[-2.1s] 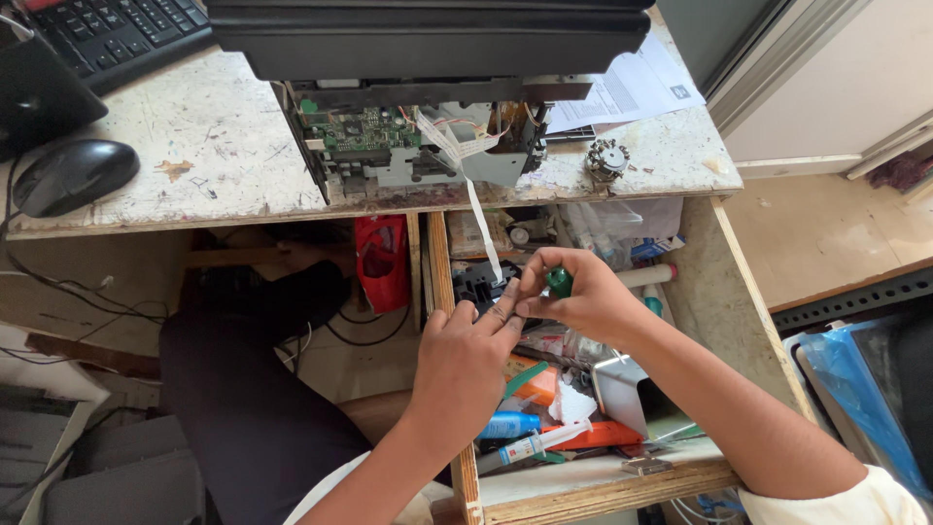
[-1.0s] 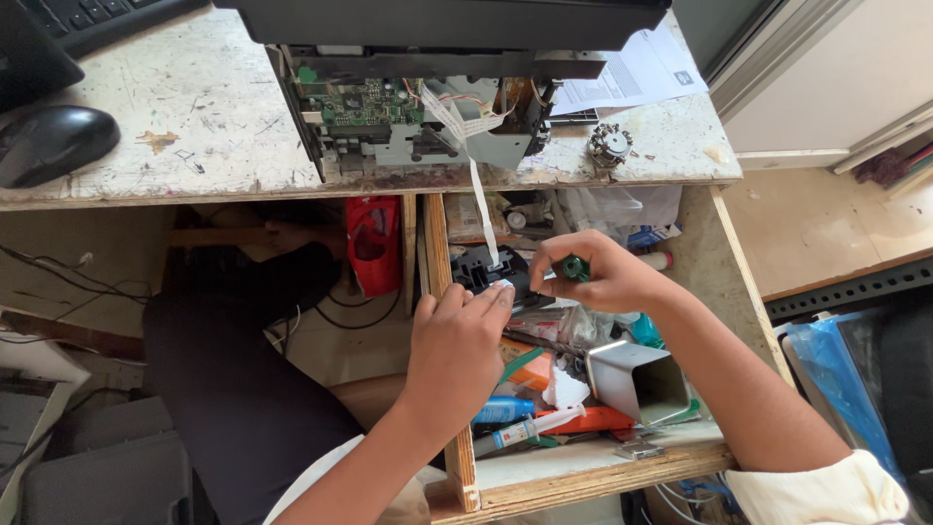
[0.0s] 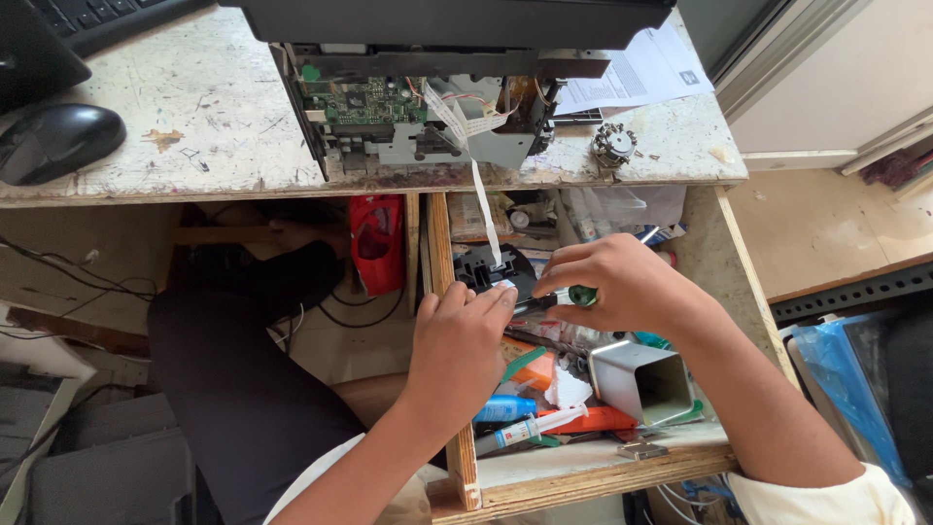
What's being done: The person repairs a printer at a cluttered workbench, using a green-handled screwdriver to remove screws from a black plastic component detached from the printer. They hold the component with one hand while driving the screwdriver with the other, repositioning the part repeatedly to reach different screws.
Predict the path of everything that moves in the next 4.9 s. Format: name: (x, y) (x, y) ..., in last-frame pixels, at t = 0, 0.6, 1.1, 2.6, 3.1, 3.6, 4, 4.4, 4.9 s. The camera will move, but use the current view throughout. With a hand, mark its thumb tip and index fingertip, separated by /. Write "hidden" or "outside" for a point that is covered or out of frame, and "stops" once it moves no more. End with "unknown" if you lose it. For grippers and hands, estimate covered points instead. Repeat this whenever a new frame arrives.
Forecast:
green-handled screwdriver: (586, 292) (576, 303) (609, 271) (652, 202) (645, 261) (665, 254) (692, 256) (692, 252) (702, 249)
black plastic printer control panel: (494, 277) (494, 273) (517, 258) (522, 260) stops
left hand: (488, 331)/(510, 294) (489, 323)/(507, 283) (517, 294)/(532, 262) (521, 299)/(543, 272) stops
right hand: (555, 317)/(541, 295) (554, 317)/(541, 295) (569, 292)/(557, 270) (618, 224)/(634, 180) (634, 271)/(695, 250) (665, 265)/(720, 249) (728, 262)/(773, 240) (734, 257)/(769, 235) (742, 251)/(784, 231)

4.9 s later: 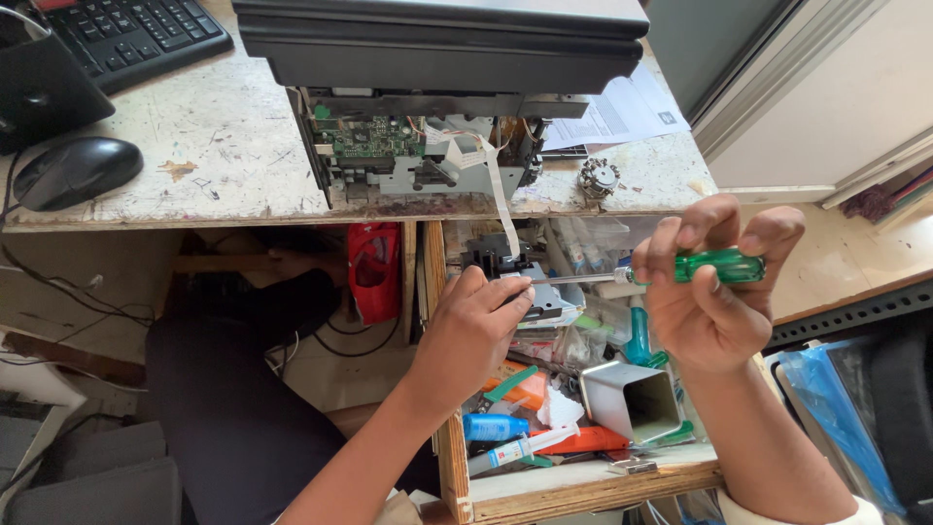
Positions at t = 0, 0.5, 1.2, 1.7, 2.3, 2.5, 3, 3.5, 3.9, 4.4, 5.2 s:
green-handled screwdriver: (674, 270) (668, 271) (579, 286) (574, 284) (590, 305) (587, 310) (589, 312) (589, 302) (598, 265) (582, 274) (580, 288)
black plastic printer control panel: (515, 280) (514, 282) (512, 280) (510, 276) (510, 282) (509, 281) (507, 276) (503, 274) (510, 276) (510, 269) (491, 267)
left hand: (509, 323)/(530, 295) (508, 326)/(529, 299) (512, 320)/(530, 299) (509, 325)/(522, 299) (504, 323)/(524, 292) (504, 324)/(524, 293) (502, 314)/(524, 289) (499, 314)/(518, 287) (498, 313)/(518, 285) (515, 314)/(504, 259) (517, 286)/(526, 286)
right hand: (708, 271)/(745, 253) (702, 274)/(736, 257) (537, 295)/(538, 281) (541, 292)/(536, 280) (561, 306)/(550, 301) (558, 309)/(547, 304) (553, 320)/(549, 302) (546, 319)/(540, 293) (554, 267)/(548, 246) (544, 266)/(533, 239) (539, 282)/(556, 263)

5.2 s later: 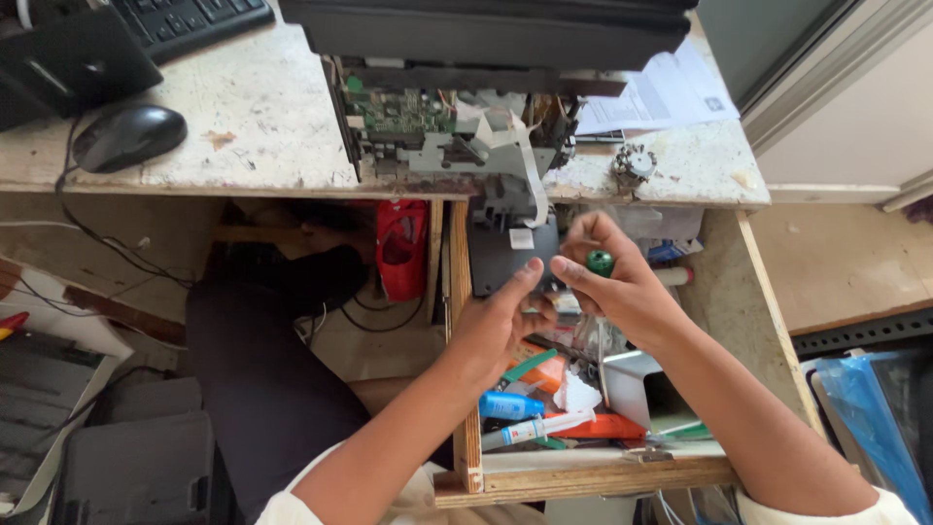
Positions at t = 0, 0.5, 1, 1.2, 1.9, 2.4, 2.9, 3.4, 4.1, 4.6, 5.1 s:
green-handled screwdriver: (599, 274) (683, 236) (691, 229) (683, 229) (679, 233) (644, 267) (694, 256) (689, 252) (660, 235) (660, 254) (653, 246)
black plastic printer control panel: (509, 248) (502, 245) (515, 251) (517, 252) (518, 254) (514, 251) (524, 256) (525, 257) (508, 244) stops
left hand: (535, 268)/(543, 269) (529, 270)/(536, 276) (539, 279)/(544, 289) (541, 282)/(547, 290) (544, 285)/(549, 288) (543, 280)/(546, 286) (550, 287)/(552, 291) (553, 287)/(554, 290) (537, 271)/(537, 273) stops
right hand: (557, 266)/(576, 248) (685, 228)/(720, 220) (767, 182)/(775, 180) (757, 184)/(767, 181) (748, 191)/(760, 181) (697, 233)/(710, 211) (790, 217)/(795, 218) (773, 217)/(780, 217) (711, 241)/(746, 179) (716, 243)/(730, 199) (685, 243)/(723, 188)

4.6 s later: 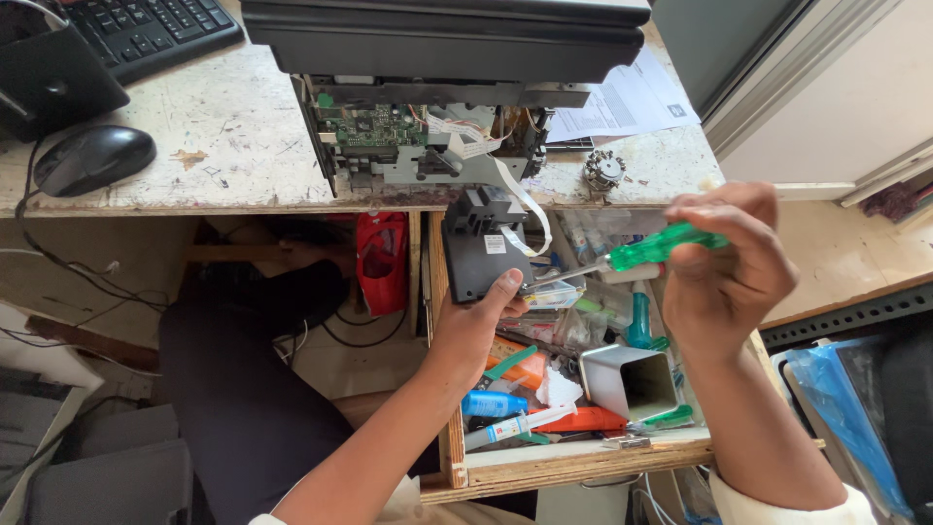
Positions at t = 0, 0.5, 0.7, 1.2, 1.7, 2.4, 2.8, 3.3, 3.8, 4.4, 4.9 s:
left hand: (514, 276)/(514, 275) (509, 275)/(511, 276) (509, 273)/(512, 276) (508, 274)/(512, 274) (506, 271)/(508, 273) (505, 271)/(505, 270) (505, 273)/(504, 271) (506, 273)/(509, 271) (508, 272)/(510, 268) (506, 267)/(509, 270) (496, 265)/(496, 263)
right hand: (680, 244)/(691, 202) (652, 246)/(684, 191) (658, 235)/(685, 184) (680, 225)/(684, 183) (651, 235)/(676, 189) (642, 258)/(668, 215) (645, 251)/(670, 197) (643, 272)/(663, 223) (644, 264)/(674, 216) (675, 247)/(686, 208) (636, 264)/(672, 210)

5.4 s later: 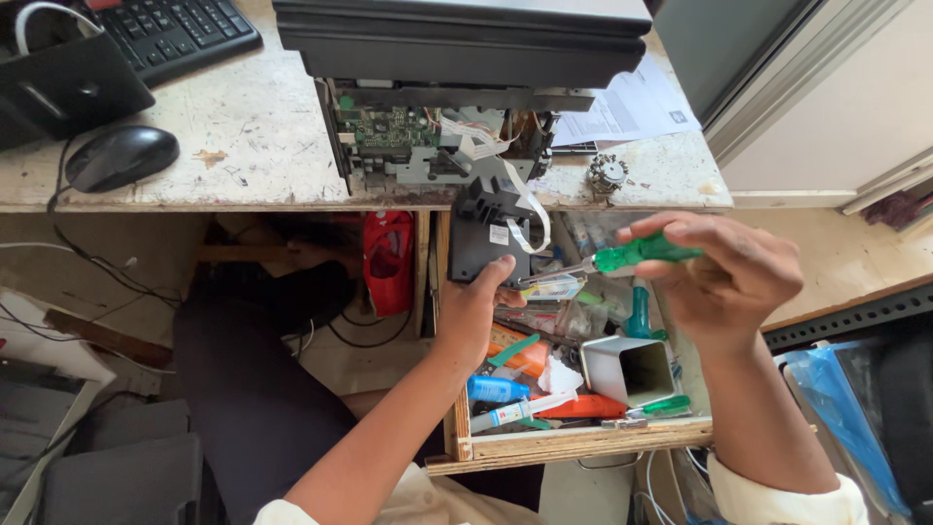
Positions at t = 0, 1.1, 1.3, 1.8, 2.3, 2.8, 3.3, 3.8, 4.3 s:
green-handled screwdriver: (615, 258) (612, 264) (612, 268) (626, 254) (595, 267) (586, 274) (578, 278) (576, 280) (641, 190)
black plastic printer control panel: (488, 236) (490, 236) (492, 238) (506, 258) (522, 230) (505, 249) (493, 252) (504, 247) (480, 241)
left hand: (506, 262)/(509, 261) (507, 262)/(512, 257) (507, 262)/(515, 259) (518, 258)/(528, 267) (521, 258)/(494, 231) (536, 286)/(478, 206) (527, 282)/(450, 203) (480, 279)/(439, 201) (509, 266)/(436, 210)
right hand: (637, 254)/(659, 223) (635, 265)/(653, 227) (630, 273)/(657, 227) (578, 288)/(585, 247) (549, 257)/(557, 232) (541, 287)/(540, 259) (535, 292)/(531, 261) (544, 291)/(544, 249) (586, 184)/(621, 182)

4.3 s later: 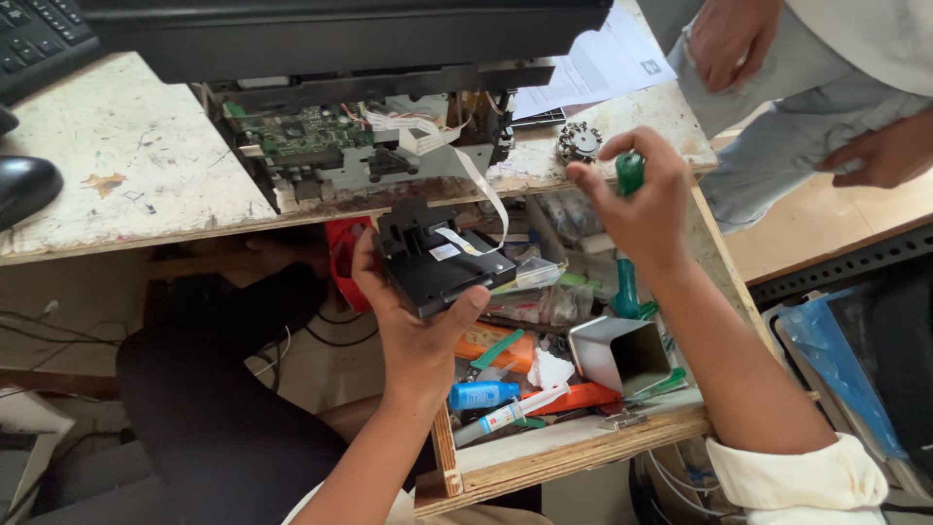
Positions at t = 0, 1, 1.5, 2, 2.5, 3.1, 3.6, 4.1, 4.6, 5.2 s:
green-handled screwdriver: (630, 175) (610, 167) (610, 167) (612, 166) (612, 164) (600, 174) (620, 161) (632, 158) (662, 195) (575, 293)
black plastic printer control panel: (442, 264) (458, 265) (460, 265) (462, 265) (463, 265) (466, 266) (466, 267) (467, 267) (472, 267) (476, 275)
left hand: (480, 293)/(383, 229) (501, 297)/(408, 220) (502, 298)/(413, 219) (504, 300)/(417, 220) (506, 298)/(416, 215) (511, 301)/(417, 216) (508, 302)/(420, 221) (512, 302)/(421, 218) (516, 302)/(425, 219) (532, 315)/(442, 223)
right hand: (562, 174)/(604, 166) (561, 170)/(579, 140) (574, 165)/(578, 141) (582, 168)/(578, 140) (576, 154)/(577, 139) (575, 163)/(570, 143) (589, 153)/(579, 141) (592, 146)/(592, 136) (611, 203)/(613, 193) (527, 300)/(513, 298)

